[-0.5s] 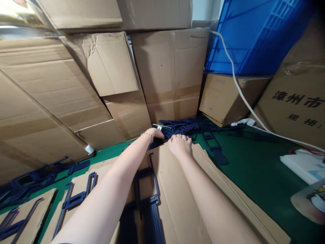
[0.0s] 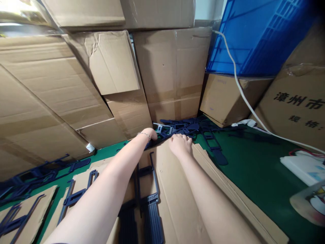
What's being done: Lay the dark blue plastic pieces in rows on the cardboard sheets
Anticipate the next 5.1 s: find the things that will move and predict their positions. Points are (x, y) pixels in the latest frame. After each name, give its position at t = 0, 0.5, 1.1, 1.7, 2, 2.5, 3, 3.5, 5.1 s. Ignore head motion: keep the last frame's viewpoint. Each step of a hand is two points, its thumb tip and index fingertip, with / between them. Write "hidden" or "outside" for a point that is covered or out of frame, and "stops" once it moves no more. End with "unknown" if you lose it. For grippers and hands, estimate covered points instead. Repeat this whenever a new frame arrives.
bunch of dark blue plastic pieces: (161, 132) (146, 136) (145, 138) (178, 126) (175, 126) (173, 125) (176, 125) (175, 126) outside
left hand: (160, 142)/(154, 140) (147, 135)/(141, 134) (144, 138)/(142, 134) (182, 126)/(175, 126) (181, 132)/(177, 129) (177, 130)/(174, 125) (179, 126)/(178, 123) (181, 128)/(179, 123) outside

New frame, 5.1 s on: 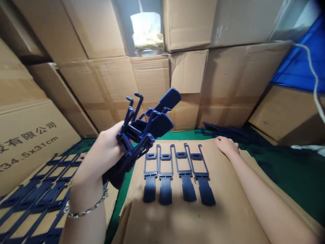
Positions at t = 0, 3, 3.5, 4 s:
bunch of dark blue plastic pieces: (142, 136) (160, 138) (162, 141) hidden
left hand: (135, 139)/(139, 129) (156, 139)/(158, 132) (158, 142)/(158, 139) unknown

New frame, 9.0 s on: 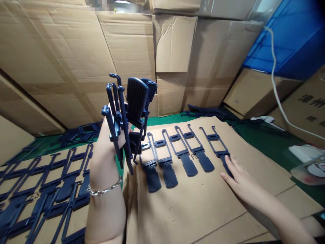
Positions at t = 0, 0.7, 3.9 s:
bunch of dark blue plastic pieces: (128, 119) (143, 127) (143, 132)
dark blue plastic frame with ribbed paddle: (220, 150) (207, 143) (211, 144)
left hand: (132, 117)/(130, 119) (140, 121)/(143, 116) (145, 128)/(147, 113)
right hand: (224, 170)/(227, 158) (214, 158)/(212, 146) (228, 146)/(230, 138)

